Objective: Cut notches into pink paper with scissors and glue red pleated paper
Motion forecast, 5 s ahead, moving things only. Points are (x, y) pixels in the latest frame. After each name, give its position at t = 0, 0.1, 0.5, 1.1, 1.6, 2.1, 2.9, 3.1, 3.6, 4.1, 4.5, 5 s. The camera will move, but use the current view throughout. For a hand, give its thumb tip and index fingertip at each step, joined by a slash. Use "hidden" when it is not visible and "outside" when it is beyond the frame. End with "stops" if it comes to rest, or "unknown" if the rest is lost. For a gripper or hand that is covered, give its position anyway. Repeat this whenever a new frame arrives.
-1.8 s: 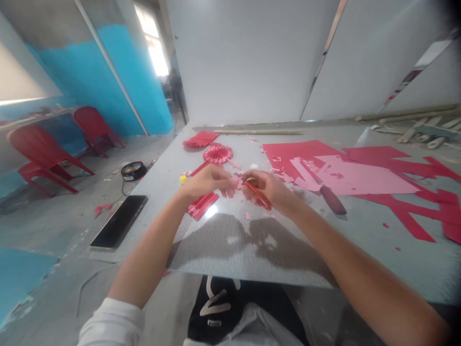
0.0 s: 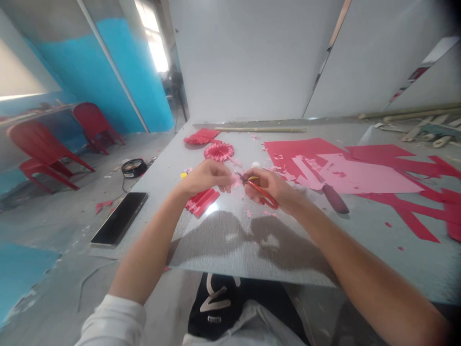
left hand: (238, 182)/(234, 188) (238, 182)/(234, 189) (238, 181)/(234, 189) (237, 181)/(234, 187) (240, 179)/(235, 185) (241, 178)/(235, 186) (241, 178)/(235, 187) (242, 178)/(235, 187) (242, 173)/(238, 182) (240, 175)/(237, 184) (237, 180)/(233, 185) (235, 185)/(233, 189)

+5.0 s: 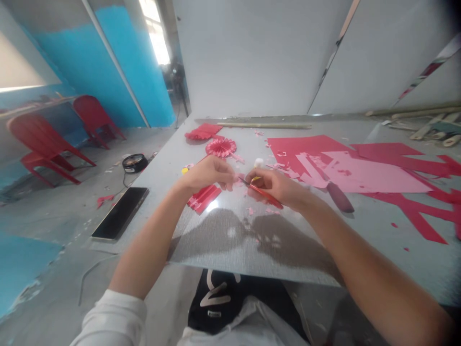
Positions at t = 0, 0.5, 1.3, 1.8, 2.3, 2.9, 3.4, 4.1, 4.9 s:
left hand: (238, 181)/(236, 186) (237, 183)/(235, 188) (241, 182)/(235, 189) (245, 179)/(242, 187) (246, 179)/(242, 188) (247, 179)/(245, 188) (243, 177)/(239, 186) (241, 181)/(236, 187) (239, 179)/(234, 185)
right hand: (245, 192)/(249, 188) (246, 195)/(249, 190) (245, 192)/(249, 186) (247, 187)/(249, 183) (247, 183)/(248, 181) (247, 183)/(250, 182) (247, 187)/(251, 181) (246, 188)/(250, 182) (247, 191)/(250, 184)

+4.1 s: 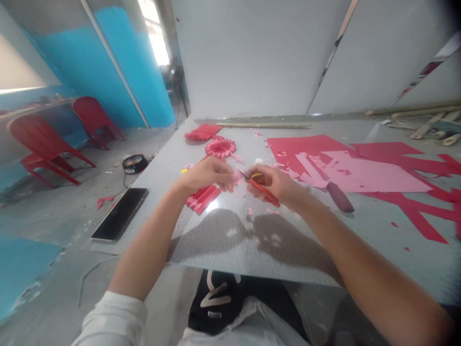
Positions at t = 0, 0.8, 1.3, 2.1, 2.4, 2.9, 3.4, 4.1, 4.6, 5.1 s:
red-handled scissors: (263, 189) (263, 190) (262, 195) (262, 198) (262, 198) (262, 199) (262, 198) (262, 190) stops
left hand: (241, 181)/(235, 187) (238, 180)/(234, 185) (236, 183)/(232, 187) (232, 185)/(230, 190) (233, 186)/(231, 190) (232, 186)/(231, 191) (234, 185)/(231, 190) (242, 180)/(238, 188) stops
right hand: (246, 188)/(249, 182) (246, 191)/(249, 184) (243, 194)/(246, 189) (242, 197)/(246, 192) (243, 197)/(245, 193) (244, 199)/(245, 192) (243, 198)/(245, 190) (244, 187)/(245, 183) stops

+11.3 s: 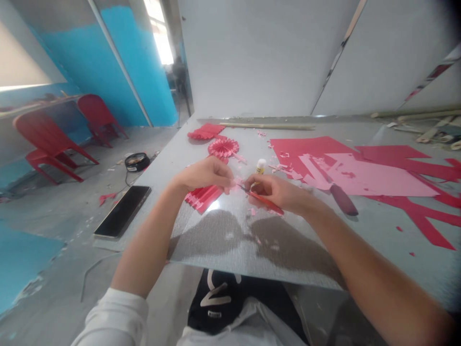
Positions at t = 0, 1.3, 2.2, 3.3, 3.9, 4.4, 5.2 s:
small pink paper piece: (236, 184) (243, 179) (240, 183) (237, 183) (240, 170) (246, 171) (241, 175)
left hand: (235, 185)/(232, 191) (247, 183)/(240, 191) (240, 188)/(236, 195) (240, 188)/(232, 194) (242, 173)/(239, 182) (245, 176)/(240, 185) (238, 180)/(239, 181)
right hand: (246, 201)/(248, 194) (248, 187)/(251, 181) (247, 195)/(249, 186) (247, 195)/(250, 187) (259, 196)/(259, 193) (252, 178)/(251, 172) (257, 182)/(255, 185)

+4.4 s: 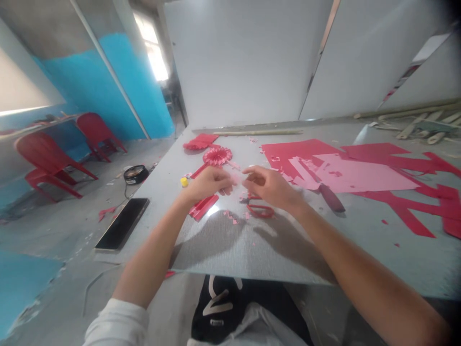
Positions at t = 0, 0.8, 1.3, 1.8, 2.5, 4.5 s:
yellow glue stick: (252, 176) (252, 176) (252, 176) (252, 176) (252, 176) (249, 186)
left hand: (236, 182)/(232, 191) (231, 187)/(232, 188) (234, 186)/(235, 188) (244, 184)/(242, 185) (240, 182)/(242, 181) unknown
right hand: (243, 184)/(242, 178) (249, 187)/(248, 190) (245, 192)/(246, 194) (242, 183)/(244, 185) (242, 183)/(244, 186) (249, 189)/(251, 190)

